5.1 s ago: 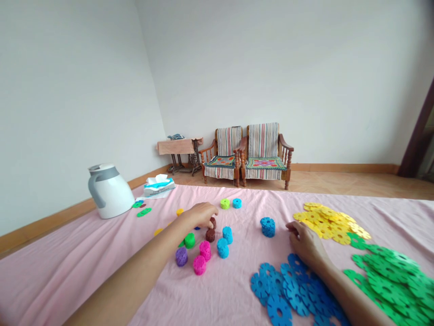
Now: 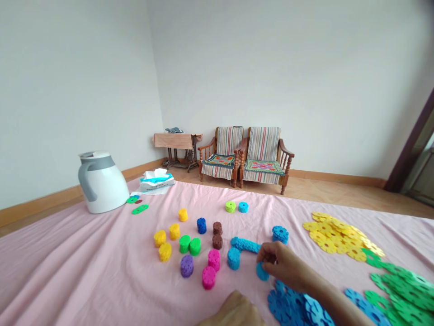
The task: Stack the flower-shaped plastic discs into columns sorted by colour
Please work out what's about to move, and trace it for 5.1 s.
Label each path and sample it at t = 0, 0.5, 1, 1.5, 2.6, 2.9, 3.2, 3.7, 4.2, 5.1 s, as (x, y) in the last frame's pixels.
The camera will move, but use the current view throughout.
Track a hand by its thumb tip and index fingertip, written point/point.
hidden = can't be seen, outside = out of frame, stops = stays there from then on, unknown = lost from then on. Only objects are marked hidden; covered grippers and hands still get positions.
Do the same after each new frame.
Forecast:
light blue flower disc: (262, 271) (266, 263) (264, 257) hidden hidden hidden hidden hidden hidden hidden
right hand: (269, 267)/(259, 266) (273, 259)/(264, 258) (273, 254)/(264, 244) (270, 259)/(261, 242) (268, 256)/(261, 241) (268, 256)/(261, 241) (268, 256)/(261, 242) (260, 269)/(250, 265) (243, 268)/(226, 251) (241, 272)/(232, 260)

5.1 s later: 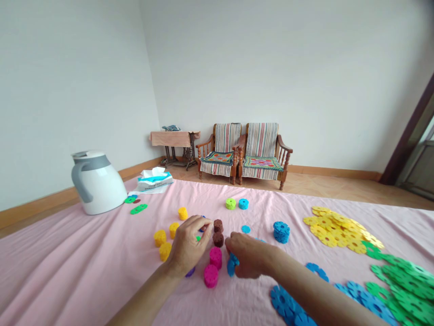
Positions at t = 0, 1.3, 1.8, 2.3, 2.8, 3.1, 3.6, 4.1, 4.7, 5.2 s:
short stack of light blue discs: (232, 263) (230, 223) (231, 223) (231, 223) (231, 223) (231, 223) (232, 223) (231, 222) (234, 221) (234, 221)
left hand: (210, 225)/(212, 228) (209, 226)/(214, 231) (221, 226)/(224, 213) (225, 218)/(227, 209) (221, 229)/(219, 220) (221, 232)/(220, 227) (217, 210)/(218, 204) (224, 208)/(221, 206) (231, 214)/(229, 211) (235, 216)/(232, 213)
right hand: (243, 269)/(234, 257) (238, 234)/(229, 223) (239, 223)/(233, 215) (232, 218)/(228, 202) (237, 216)/(237, 209) (240, 219)/(239, 210) (230, 221)/(223, 206) (229, 223)/(223, 209) (246, 221)/(238, 216) (246, 222)/(237, 213)

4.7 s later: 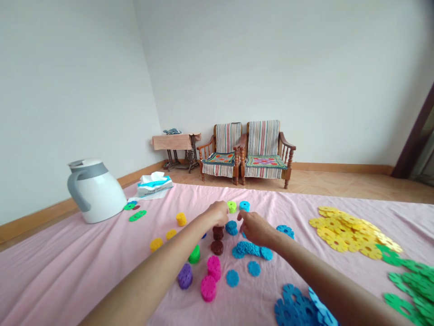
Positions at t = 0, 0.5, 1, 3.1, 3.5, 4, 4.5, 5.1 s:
left hand: (231, 218)/(229, 215) (235, 220)/(232, 217) (235, 220)/(232, 218) (253, 323)/outside (236, 259)/(240, 256) (232, 257)/(237, 257) unknown
right hand: (247, 226)/(238, 220) (247, 227)/(237, 217) (247, 226)/(237, 215) (248, 222)/(247, 223) (276, 261)/(266, 245) (274, 255)/(267, 249) (264, 254)/(259, 248) (258, 255)/(253, 247)

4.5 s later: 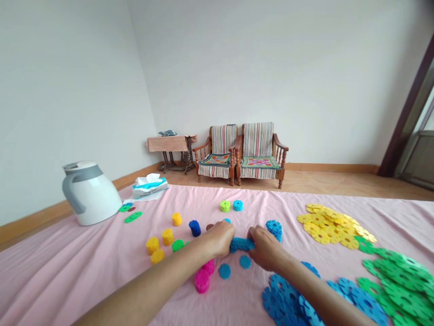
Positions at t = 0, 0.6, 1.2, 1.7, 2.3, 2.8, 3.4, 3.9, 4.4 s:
tall stack of light blue discs: (241, 244) (238, 243) (236, 242) (236, 243) (234, 244) stops
light blue flower disc: (245, 262) (245, 262) (245, 262) (245, 262) (245, 262) (245, 262) (245, 262) (245, 262) (241, 278)
right hand: (254, 248)/(250, 243) (249, 249)/(244, 243) (244, 246)/(237, 239) (252, 246)/(241, 236) (251, 247)/(240, 237) (250, 246)/(240, 245) (251, 252)/(243, 249) (258, 262)/(250, 263) (254, 288)/(240, 278)

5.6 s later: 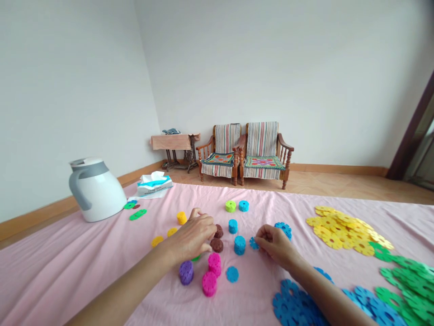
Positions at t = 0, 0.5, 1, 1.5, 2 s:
left hand: (213, 249)/(210, 244) (214, 247)/(212, 243) (218, 246)/(215, 240) (216, 233)/(219, 227) (217, 231)/(218, 229)

